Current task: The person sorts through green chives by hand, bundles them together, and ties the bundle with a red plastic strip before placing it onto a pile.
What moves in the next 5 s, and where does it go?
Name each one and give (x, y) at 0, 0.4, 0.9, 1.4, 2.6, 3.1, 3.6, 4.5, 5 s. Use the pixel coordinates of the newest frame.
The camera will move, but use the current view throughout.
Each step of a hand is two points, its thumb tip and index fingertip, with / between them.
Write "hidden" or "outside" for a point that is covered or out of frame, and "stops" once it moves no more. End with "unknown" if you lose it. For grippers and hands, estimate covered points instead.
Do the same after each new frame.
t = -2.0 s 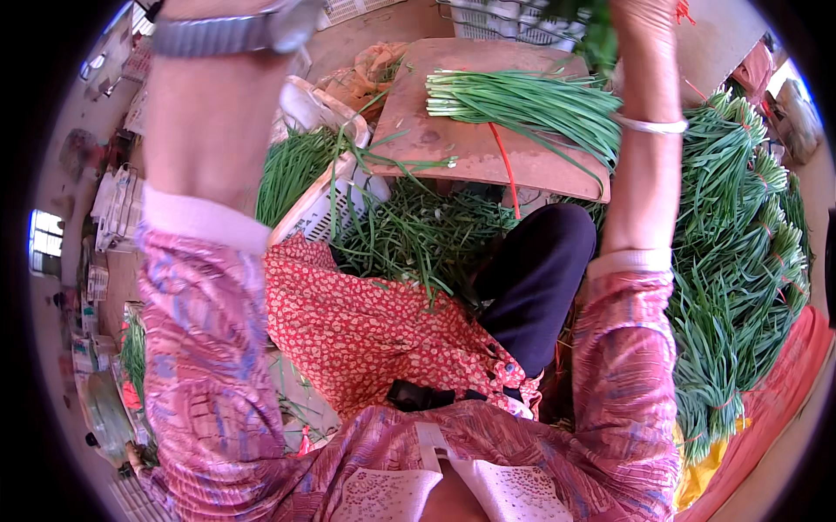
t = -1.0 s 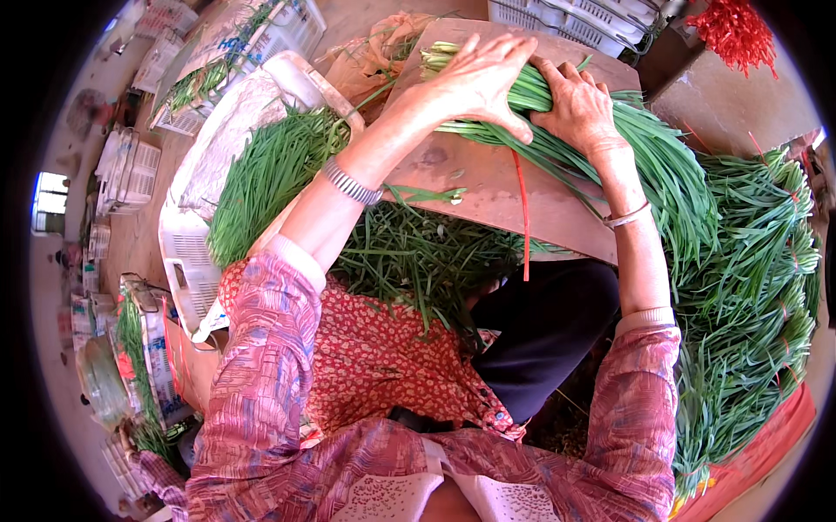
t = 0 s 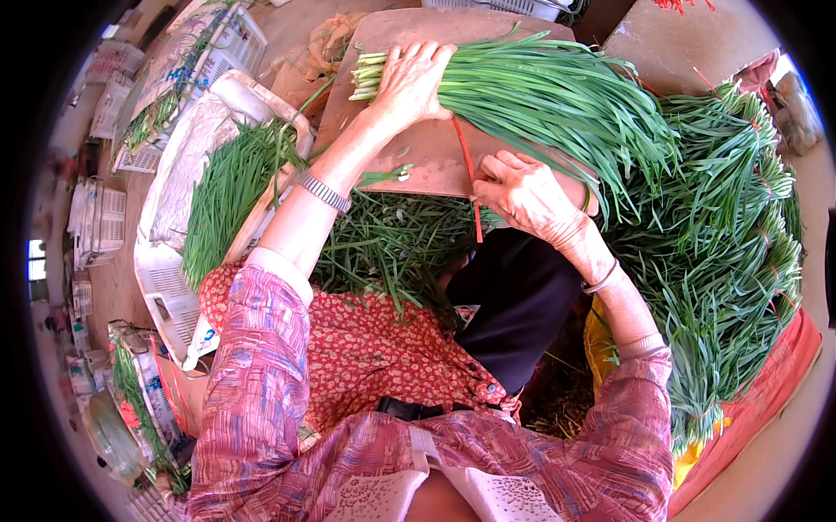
bundle of green chives: (522, 94) (521, 93) (514, 94) (511, 109) (517, 115) (519, 111) (523, 112) (525, 102) (517, 90)
red plastic strip: (466, 163) (472, 166) (460, 103) (470, 85) (460, 90) (468, 84) (470, 85) (464, 70) (457, 65)
left hand: (443, 108)/(453, 46) (444, 109)/(455, 47) (441, 113)/(448, 53) (426, 22)/(415, 22) (456, 56)/(452, 52) (457, 55)/(455, 52) (479, 108)/(456, 62) (425, 126)/(444, 49) (418, 101)/(424, 39)
right hand: (487, 202)/(490, 195) (493, 172)/(481, 156) (478, 89)/(474, 80) (459, 54)/(468, 52) (452, 65)/(465, 69) (455, 67)/(467, 67) (460, 63)/(475, 63) (457, 12)/(462, 20) (454, 1)/(447, 6)

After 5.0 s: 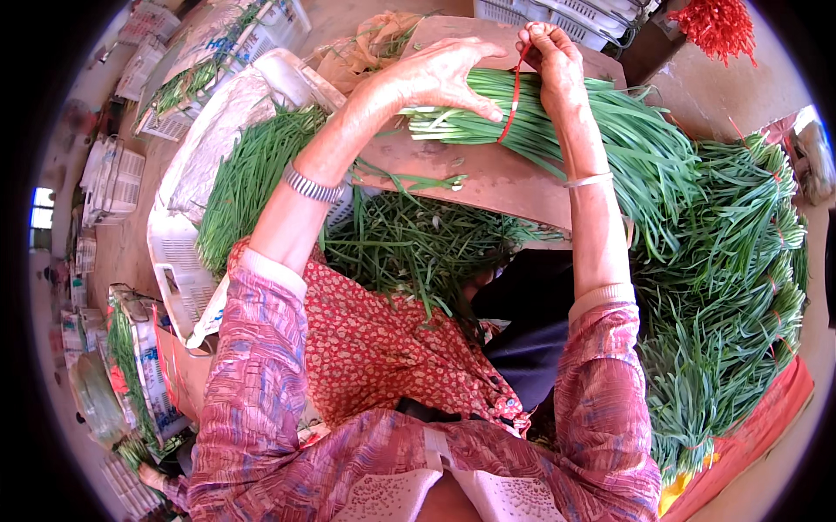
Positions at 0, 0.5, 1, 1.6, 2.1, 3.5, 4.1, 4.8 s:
bundle of green chives: (562, 120) (553, 121) (616, 133) (538, 119) (550, 111) (531, 119) (576, 136) (581, 138)
red plastic strip: (516, 89) (519, 92) (544, 64) (520, 94) (535, 92) (511, 99) stops
left hand: (485, 119)/(497, 60) (431, 87)/(422, 81) (590, 223)/(617, 212) (599, 376)/(601, 361) (600, 391)/(595, 377) (345, 166)/(332, 154) (533, 106)/(522, 70) (510, 97)/(504, 92)
right hand: (527, 27)/(519, 30) (534, 37)/(529, 39) (552, 47)/(546, 47) (542, 39)/(537, 39) (551, 32)/(543, 34) (526, 41)/(518, 42) (517, 34)/(509, 36) (517, 70)/(520, 64)

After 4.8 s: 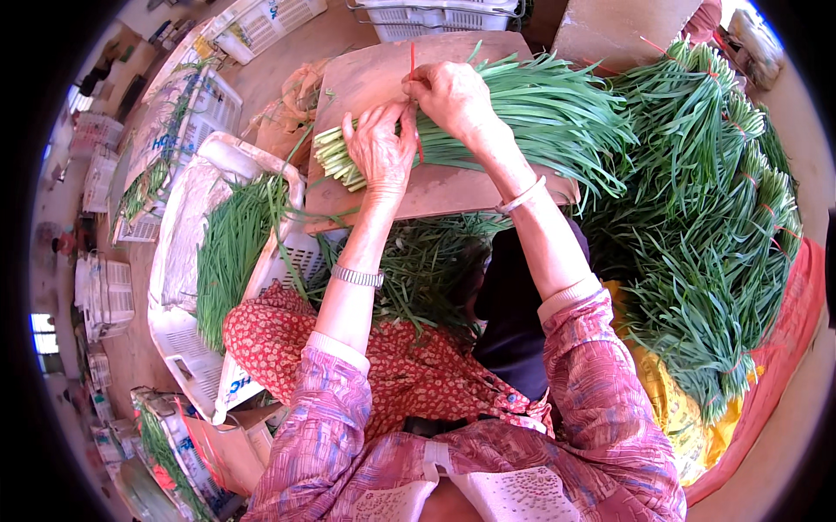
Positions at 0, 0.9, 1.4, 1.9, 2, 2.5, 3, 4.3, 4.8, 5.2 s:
bundle of green chives: (490, 120) (378, 232) (368, 54) (385, 59) (383, 59) (487, 140) (497, 135) (474, 110) (402, 91) (384, 95)
red plastic strip: (415, 111) (366, 228) (390, 62) (413, 98) (405, 86) (463, 140) (427, 116) (379, 146) (285, 144) (271, 156)
left hand: (412, 111)/(407, 108) (282, 162)/(371, 131) outside (402, 86)/(394, 59) (391, 51)/(379, 24) (465, 109)/(421, 61) (419, 174)/(402, 114) (392, 140)/(373, 98) (288, 122)/(269, 71) (273, 130)/(253, 85)
right hand: (407, 85)/(412, 78) (375, 174)/(370, 198) outside (442, 68)/(425, 74) (450, 52)/(431, 54) (468, 92)/(451, 95) (413, 68)/(400, 72) (507, 205)/(506, 188) (516, 90)/(524, 87) (464, 91)/(473, 93)

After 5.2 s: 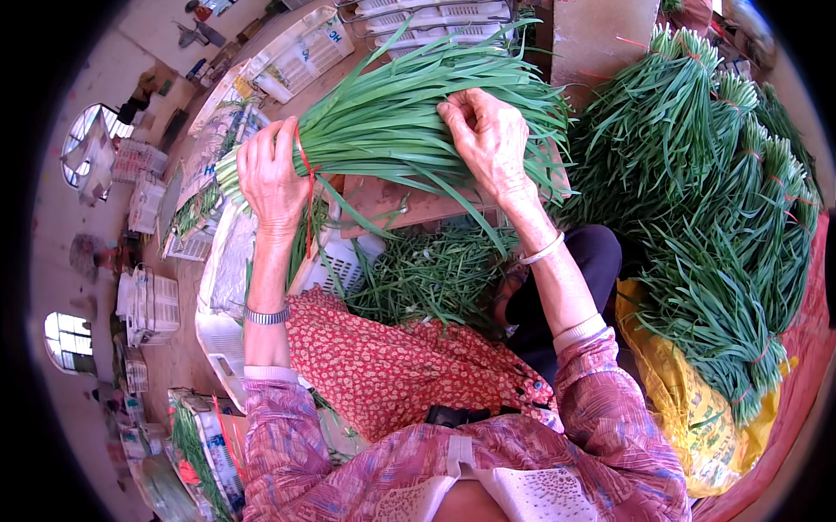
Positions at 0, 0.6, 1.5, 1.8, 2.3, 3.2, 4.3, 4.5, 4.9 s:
bundle of green chives: (392, 120) (358, 135) (349, 162) (350, 173) (348, 175) (367, 179) (354, 171) (337, 158) (317, 124)
red plastic strip: (310, 170) (266, 175) (258, 199) (248, 206) (251, 212) (264, 207) (244, 209) (230, 204) (213, 150)
left hand: (310, 151)/(293, 117) (267, 154)/(253, 117) (260, 175)/(249, 136) (251, 187)/(237, 154) (256, 187)/(244, 153) (268, 186)/(258, 144) (246, 186)/(233, 153) (230, 187)/(218, 153) (217, 132)/(218, 89)
right hand: (446, 109)/(455, 109) (492, 84)/(495, 74) (443, 127)/(447, 114) (516, 76)/(508, 87) (474, 108)/(472, 109) (328, 168)/(354, 168) (534, 91)/(528, 97) (548, 102)/(543, 113) (429, 95)/(460, 33)

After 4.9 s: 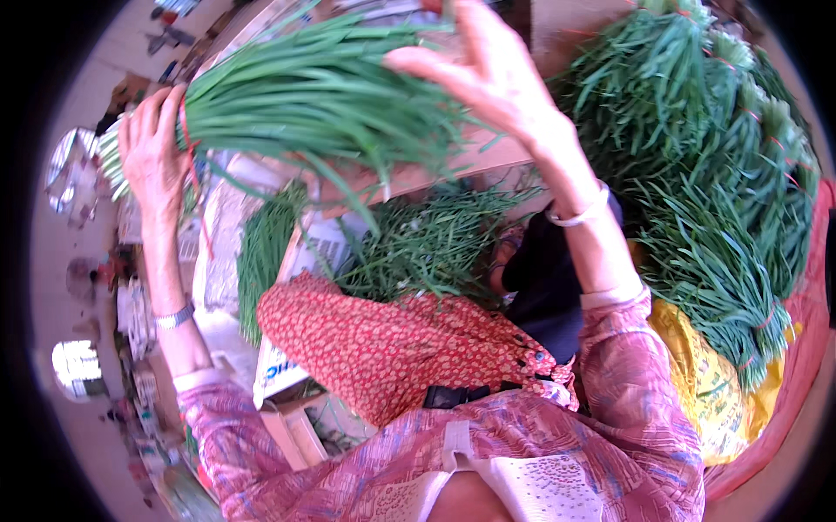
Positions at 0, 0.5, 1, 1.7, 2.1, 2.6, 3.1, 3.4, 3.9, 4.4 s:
bundle of green chives: (294, 102) (450, 41) (732, 82) (654, 69) (657, 73) (657, 88) hidden hidden hidden hidden
red plastic strip: (189, 144) outside hidden (699, 16) (706, 35) (711, 33) hidden hidden hidden hidden
left hand: (191, 125)/(187, 82) outside (336, 56)/(342, 14) (330, 120)/(331, 106) (332, 123)/(334, 112) (334, 164)/(336, 151) (367, 187)/(368, 172) (335, 210)/(334, 196) (334, 249)/(333, 236) (338, 257)/(337, 245)
right hand: (403, 53)/outside (426, 85)/outside unknown

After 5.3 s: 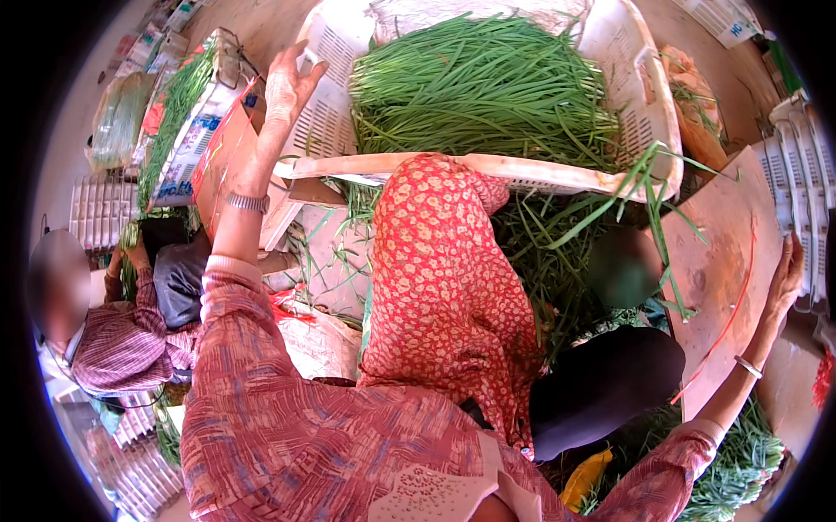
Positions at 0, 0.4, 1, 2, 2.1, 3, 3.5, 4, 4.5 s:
loose bunch of green chives: (483, 133) (483, 133) (470, 162) (444, 135) (439, 105) hidden (598, 215) (565, 239) (602, 129)
left hand: (326, 65)/(307, 45) (323, 100)/(285, 87) (323, 97)/(285, 81) (322, 93)/(286, 77) (311, 84)/(280, 68) unknown
right hand: (789, 241)/(792, 234) (473, 111)/(471, 65) (424, 186)/(399, 144) (453, 139)/(419, 93) (462, 114)/(438, 57) unknown

